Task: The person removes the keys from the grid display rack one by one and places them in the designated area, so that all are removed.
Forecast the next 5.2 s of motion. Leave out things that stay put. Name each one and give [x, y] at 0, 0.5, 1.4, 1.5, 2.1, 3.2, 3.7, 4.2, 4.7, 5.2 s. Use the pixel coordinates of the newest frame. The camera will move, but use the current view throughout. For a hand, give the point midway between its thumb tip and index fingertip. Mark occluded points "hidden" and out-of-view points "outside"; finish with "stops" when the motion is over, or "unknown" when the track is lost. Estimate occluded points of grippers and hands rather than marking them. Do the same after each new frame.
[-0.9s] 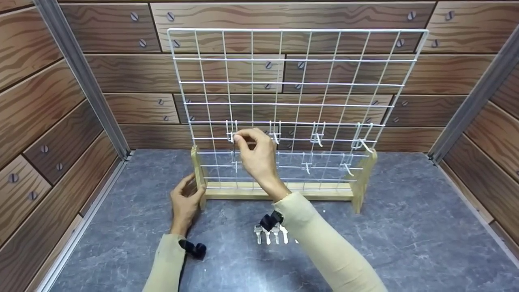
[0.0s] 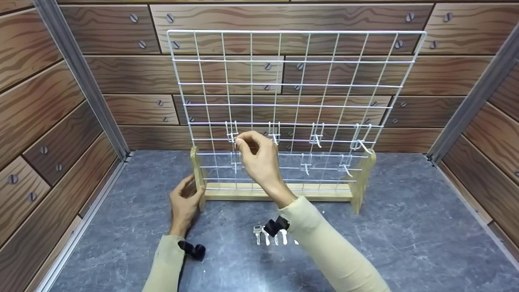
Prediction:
small metal key on a ring: [234, 152] [232, 152] [240, 163] [243, 164] [256, 170] [283, 181] [295, 186] [307, 193] [312, 202] [315, 209]
right hand: [245, 145] [245, 146] [251, 157] [254, 158] [265, 163] [291, 174] [304, 180] [315, 187] [320, 195] [322, 202]

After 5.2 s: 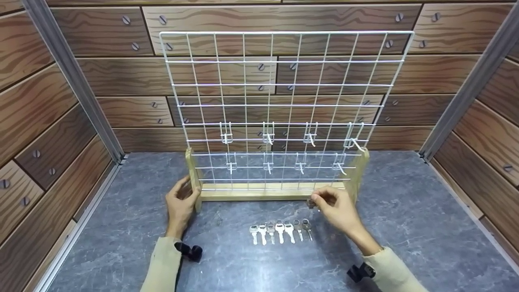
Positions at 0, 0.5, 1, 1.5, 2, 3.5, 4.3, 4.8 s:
small metal key on a ring: [311, 207] [315, 213] [315, 221] [316, 225] [316, 228] stops
right hand: [317, 200] [321, 205] [320, 213] [321, 217] stops

